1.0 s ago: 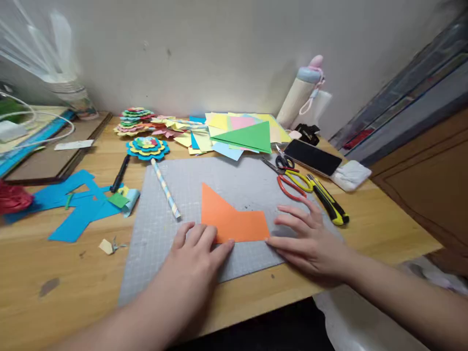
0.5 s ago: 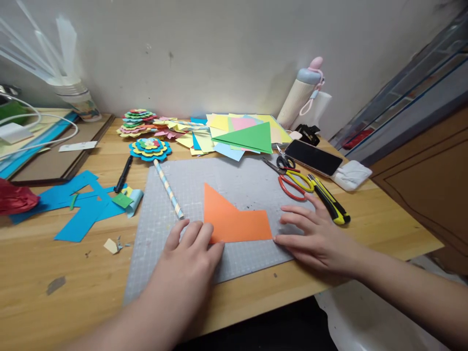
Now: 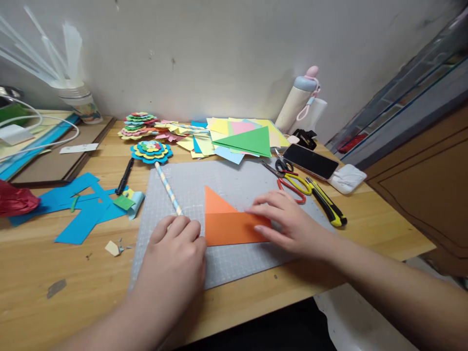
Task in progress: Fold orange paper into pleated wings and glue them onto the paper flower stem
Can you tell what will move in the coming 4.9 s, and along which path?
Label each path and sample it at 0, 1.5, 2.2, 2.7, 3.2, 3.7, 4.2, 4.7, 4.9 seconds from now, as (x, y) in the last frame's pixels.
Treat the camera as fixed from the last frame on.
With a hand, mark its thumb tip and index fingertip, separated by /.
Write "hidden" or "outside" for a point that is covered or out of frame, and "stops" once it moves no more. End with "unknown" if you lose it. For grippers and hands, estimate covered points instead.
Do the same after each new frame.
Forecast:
orange paper triangle: (222, 209) (215, 242) (218, 247) (218, 238) (217, 234) (219, 233) (219, 235) (212, 232) (211, 229)
orange rectangular paper strip: (238, 229) (245, 234) (245, 238) (245, 225) (243, 216) (244, 217) (249, 217) (263, 186) (263, 182)
left hand: (195, 244)/(198, 258) (211, 230)/(213, 212) (210, 230)/(214, 213) (210, 230)/(212, 209) (207, 231)/(216, 214) (206, 230)/(216, 215) (208, 229)/(216, 214) (201, 219)/(199, 219) (206, 239)/(203, 229)
right hand: (260, 226)/(247, 214) (227, 198)/(226, 196) (231, 198)/(228, 199) (230, 198)/(234, 192) (239, 200)/(242, 197) (254, 211)/(259, 209) (268, 219)/(275, 219) (271, 186)/(273, 179) (222, 244)/(216, 220)

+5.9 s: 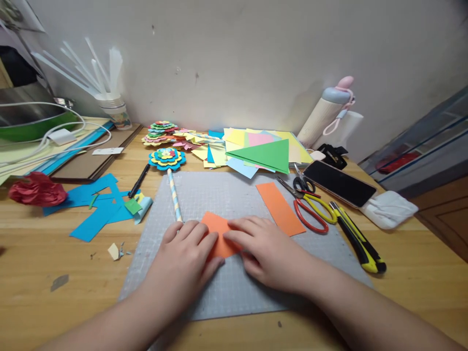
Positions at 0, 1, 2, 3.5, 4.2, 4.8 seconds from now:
orange paper triangle: (219, 240) (224, 222) (220, 236) (222, 233) stops
left hand: (218, 252)/(215, 248) (216, 240)/(217, 237) (218, 249)/(213, 260) (216, 247)/(217, 257) (217, 249)/(214, 258) (208, 243)/(212, 252)
right hand: (246, 252)/(225, 240) (245, 218)/(241, 209) (235, 250)/(241, 258) (245, 249)/(244, 254) (233, 254)/(235, 252) (251, 275)/(237, 273)

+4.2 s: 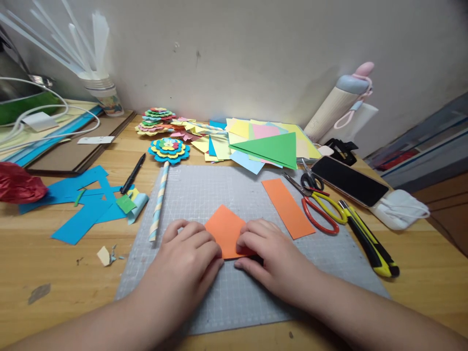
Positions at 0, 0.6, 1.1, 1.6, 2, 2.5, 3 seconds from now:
orange paper triangle: (226, 234) (227, 232) (227, 233) (225, 232) (225, 230) (228, 220) (220, 222)
left hand: (223, 254)/(219, 263) (212, 247)/(216, 257) (208, 251)/(215, 258) (214, 250)/(215, 258) (218, 248)/(217, 257) (213, 242)/(214, 251) (212, 244)/(212, 251)
right hand: (239, 259)/(242, 256) (268, 291)/(253, 293) unknown

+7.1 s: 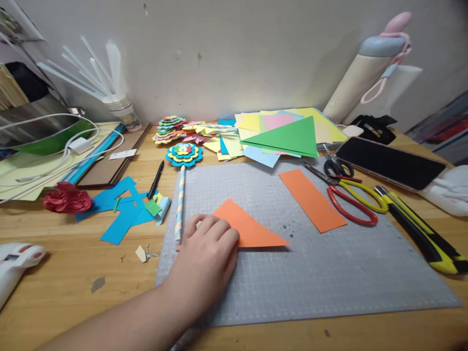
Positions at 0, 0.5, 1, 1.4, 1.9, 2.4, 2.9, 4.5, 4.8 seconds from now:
orange paper triangle: (236, 225) (236, 225) (239, 224) (244, 221) (244, 221) (244, 219) (244, 221) (249, 221) (249, 221)
left hand: (231, 242)/(236, 249) (231, 243)/(236, 249) (240, 243)/(240, 251) (245, 242)/(244, 251) (245, 242)/(240, 250) (243, 237)/(239, 245) (244, 243)/(238, 248) (249, 236)/(237, 242) (250, 235)/(237, 243)

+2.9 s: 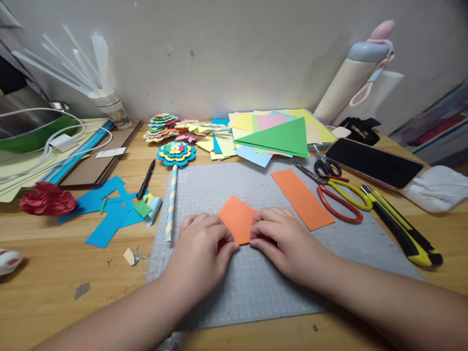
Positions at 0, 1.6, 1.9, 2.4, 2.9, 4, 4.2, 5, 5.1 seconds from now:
orange paper triangle: (236, 221) (241, 221) (241, 222) (241, 223) (240, 222) (242, 221) (243, 221) (248, 220) (247, 220)
left hand: (236, 243)/(230, 248) (241, 236)/(229, 243) (242, 235)/(229, 244) (241, 237)/(229, 244) (241, 236)/(229, 242) (240, 234)/(228, 242) (242, 234)/(232, 235) (252, 233)/(242, 237) (252, 233)/(242, 237)

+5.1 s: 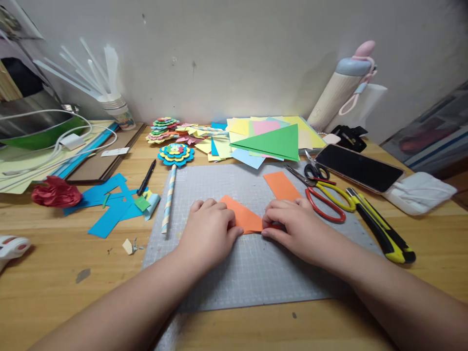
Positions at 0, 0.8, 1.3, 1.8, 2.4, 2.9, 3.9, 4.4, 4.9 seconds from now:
orange paper triangle: (238, 216) (237, 213) (239, 211) (239, 211) (239, 211) (239, 211) (229, 212) stops
left hand: (241, 229)/(232, 232) (245, 228)/(256, 235) (243, 232)/(262, 235) (245, 234)/(263, 234) (244, 232)/(264, 234) (246, 231)/(262, 234) (217, 235)/(217, 238) (214, 227)/(210, 236) (210, 225)/(202, 234)
right hand: (263, 230)/(268, 233) (264, 223)/(273, 229) (273, 222)/(278, 229) (274, 225)/(271, 228) (282, 245)/(277, 244) (274, 239)/(270, 241) (254, 250)/(231, 234) (236, 257)/(226, 230) (232, 256)/(226, 229)

